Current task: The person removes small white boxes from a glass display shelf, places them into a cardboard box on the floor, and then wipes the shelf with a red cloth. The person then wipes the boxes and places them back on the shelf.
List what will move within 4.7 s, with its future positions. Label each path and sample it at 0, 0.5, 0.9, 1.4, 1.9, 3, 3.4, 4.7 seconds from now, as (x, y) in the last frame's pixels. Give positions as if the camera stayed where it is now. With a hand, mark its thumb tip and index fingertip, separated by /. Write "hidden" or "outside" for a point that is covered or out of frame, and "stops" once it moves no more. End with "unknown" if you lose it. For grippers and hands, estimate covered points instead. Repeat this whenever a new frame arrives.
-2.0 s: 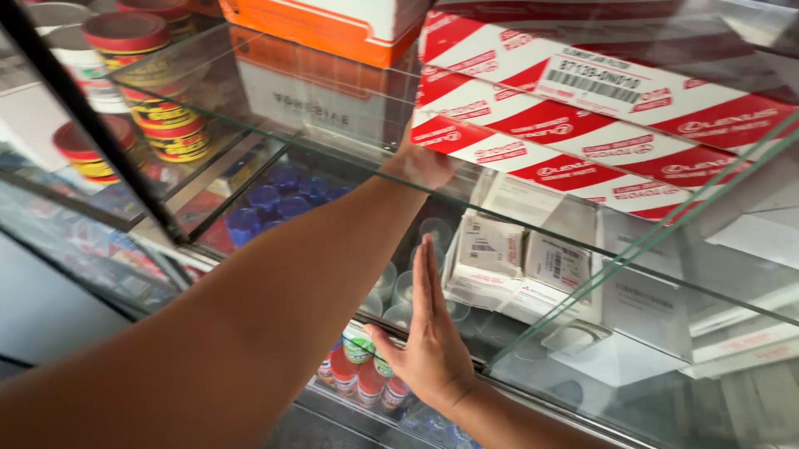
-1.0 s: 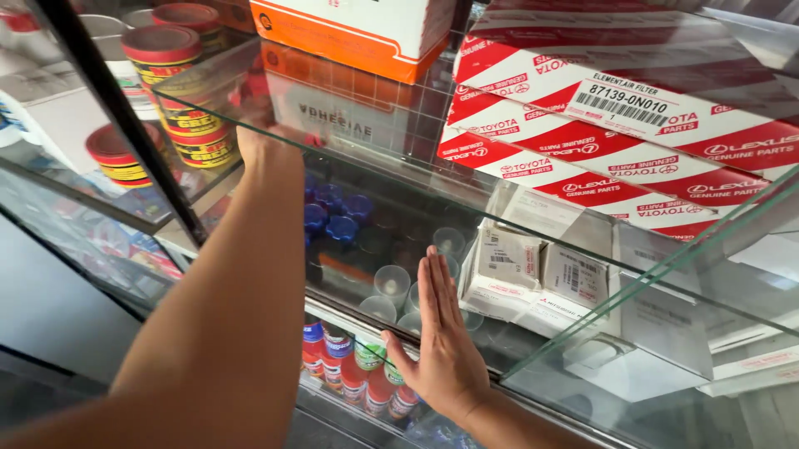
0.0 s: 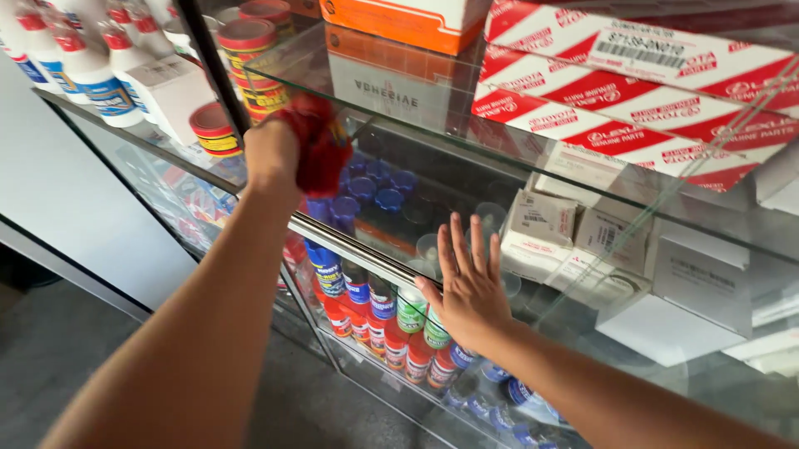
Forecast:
red cloth: (317, 143) (392, 185) (422, 231) (290, 137) hidden (314, 181) (347, 185) (333, 175)
left hand: (290, 115)/(305, 105) (406, 208)/(407, 195) (395, 254)/(422, 241) (310, 176)/(311, 152) (373, 76)/(378, 47) (321, 212)/(327, 194) (357, 208)/(362, 177) (336, 201)/(337, 165)
right hand: (418, 281)/(445, 225) (416, 274)/(456, 213) (408, 280)/(459, 210) (406, 277)/(455, 208) (402, 270)/(452, 201) (408, 279)/(457, 209) (408, 281)/(458, 211) (410, 283)/(466, 211)

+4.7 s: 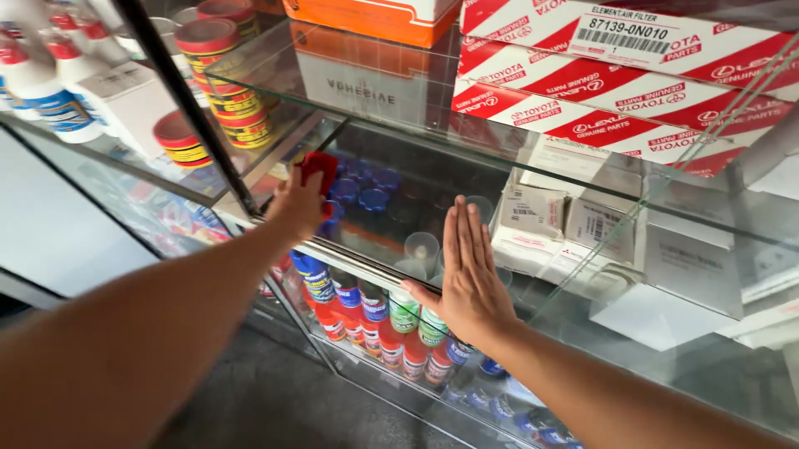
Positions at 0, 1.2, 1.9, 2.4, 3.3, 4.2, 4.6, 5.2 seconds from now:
red cloth: (317, 178) (366, 241) (317, 411) (263, 324) (240, 87) (322, 118) (254, 39) (397, 188)
left hand: (323, 205)/(321, 167) (390, 289)/(381, 252) (282, 369)/(270, 341) (226, 286)/(219, 261) (252, 67)/(238, 41) (343, 85)/(349, 76) (255, 45)/(246, 13) (395, 124)/(383, 118)
right hand: (405, 287)/(458, 210) (416, 296)/(455, 218) (328, 396)/(286, 404) (356, 346)/(370, 273) (398, 356)/(413, 269) (400, 371)/(414, 276) (396, 373)/(410, 270) (399, 377)/(409, 271)

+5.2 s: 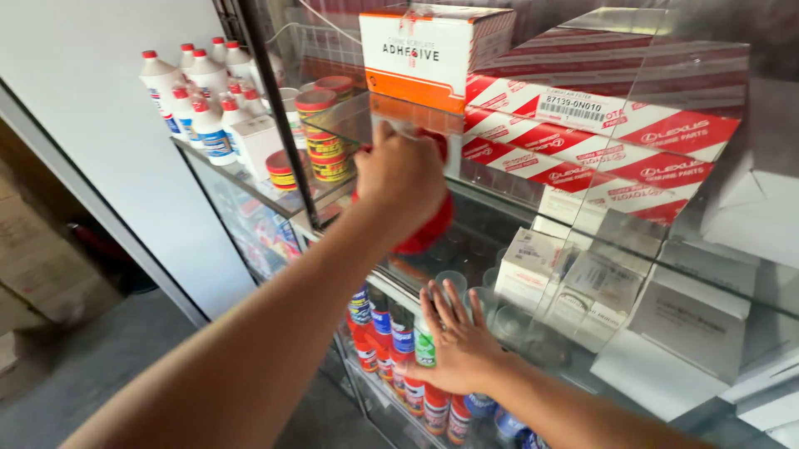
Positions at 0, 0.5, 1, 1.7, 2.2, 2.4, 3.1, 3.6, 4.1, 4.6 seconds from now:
red cloth: (422, 212) (470, 232) (473, 241) outside outside outside outside outside outside outside
left hand: (425, 165)/(420, 162) (475, 212)/(524, 182) (483, 214)/(520, 203) outside outside outside outside outside outside outside
right hand: (400, 373)/(428, 289) (404, 368)/(431, 292) (402, 365)/(427, 289) outside outside outside outside outside outside outside

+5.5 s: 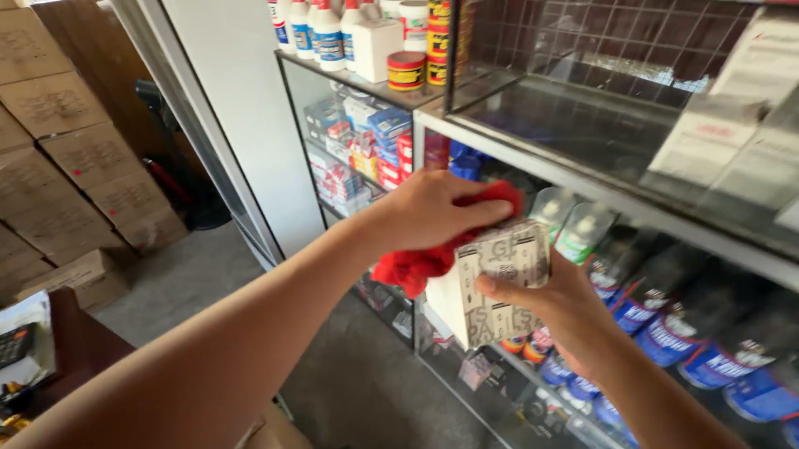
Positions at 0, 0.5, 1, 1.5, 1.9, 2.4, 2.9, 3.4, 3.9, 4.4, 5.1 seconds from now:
red cloth: (434, 249) (501, 245) (549, 181) (510, 176) (483, 191) (475, 187) (479, 171) (468, 190) (476, 134) (486, 143) (468, 153)
small white printed box: (492, 282) (585, 162) (598, 107) (562, 108) (542, 85) (540, 141) (553, 108) (532, 105) (537, 89) (541, 79) (548, 72)
left hand: (499, 214)/(488, 208) (462, 163)/(503, 166) (499, 132)/(508, 138) (525, 89)/(533, 115) (483, 97)/(489, 140) (512, 137)/(480, 148) (495, 139)/(483, 119) (485, 163)/(467, 148) (504, 149)/(479, 112) (514, 151)/(489, 117) (493, 150)/(467, 132)
right hand: (482, 283)/(489, 250) (581, 158)/(563, 147) (604, 100)/(554, 122) (603, 88)/(535, 111) (611, 76)/(521, 123) (571, 129)/(529, 131) (580, 72)/(552, 96) (553, 67)/(553, 98) (532, 112)/(542, 72) (548, 110)/(542, 98) (534, 112)/(541, 75)

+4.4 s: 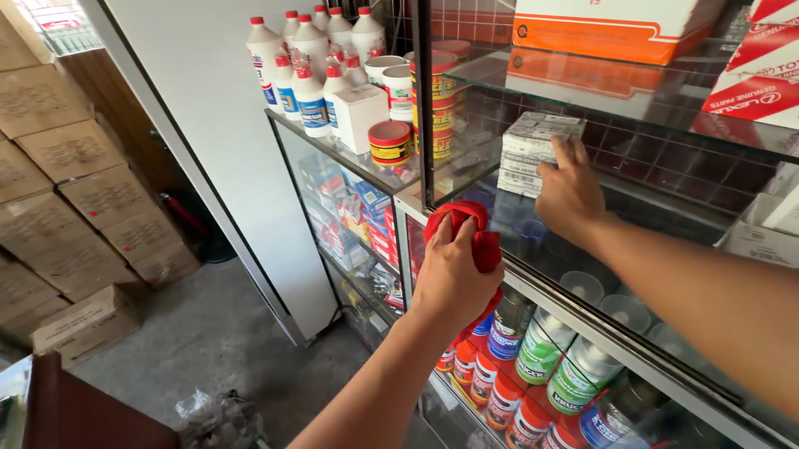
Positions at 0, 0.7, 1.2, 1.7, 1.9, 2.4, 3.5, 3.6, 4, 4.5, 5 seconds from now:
red cloth: (468, 249) (445, 265) (349, 377) outside outside outside outside outside outside outside outside
small white printed box: (539, 153) (550, 136) (528, 125) stops
left hand: (502, 263)/(472, 218) (474, 266)/(445, 237) (296, 312)/(336, 299) outside outside outside (64, 403)/(112, 414) (21, 420)/(76, 435) (60, 429)/(99, 420) outside/(99, 438) (43, 389)/(123, 392)
right hand: (549, 188)/(541, 174) (535, 179)/(543, 138) (331, 283)/(318, 313) outside outside outside/(236, 406) outside/(131, 442) outside/(123, 436) outside/(114, 387) outside/(220, 395) outside/(157, 427)

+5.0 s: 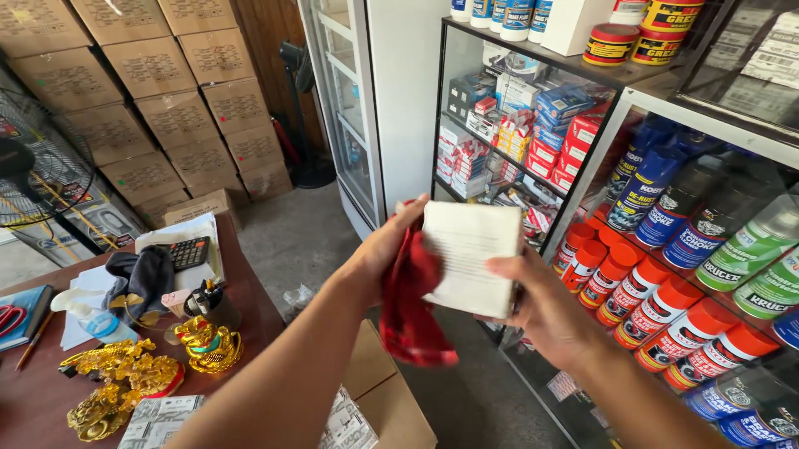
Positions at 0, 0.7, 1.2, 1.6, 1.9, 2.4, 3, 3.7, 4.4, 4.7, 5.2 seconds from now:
red cloth: (412, 297) (442, 261) (446, 273) (491, 266) (543, 272) (670, 216) (777, 165) (786, 173) (784, 170) (779, 170) (678, 187)
small white printed box: (471, 258) (489, 237) (519, 247) (568, 225) (588, 187) (756, 97) outside outside outside outside outside
left hand: (425, 184)/(452, 209) (466, 200)/(447, 206) (468, 191)/(460, 227) (490, 177)/(500, 198) (522, 182)/(537, 200) (678, 132)/(687, 131) outside/(794, 119) outside/(788, 144) outside/(786, 142) outside/(788, 137) (680, 124)/(665, 157)
right hand: (499, 261)/(482, 241) (506, 223)/(513, 211) (564, 220)/(500, 213) (602, 191)/(519, 179) (630, 189)/(557, 182) outside/(737, 104) outside outside outside outside (662, 134)/(618, 157)

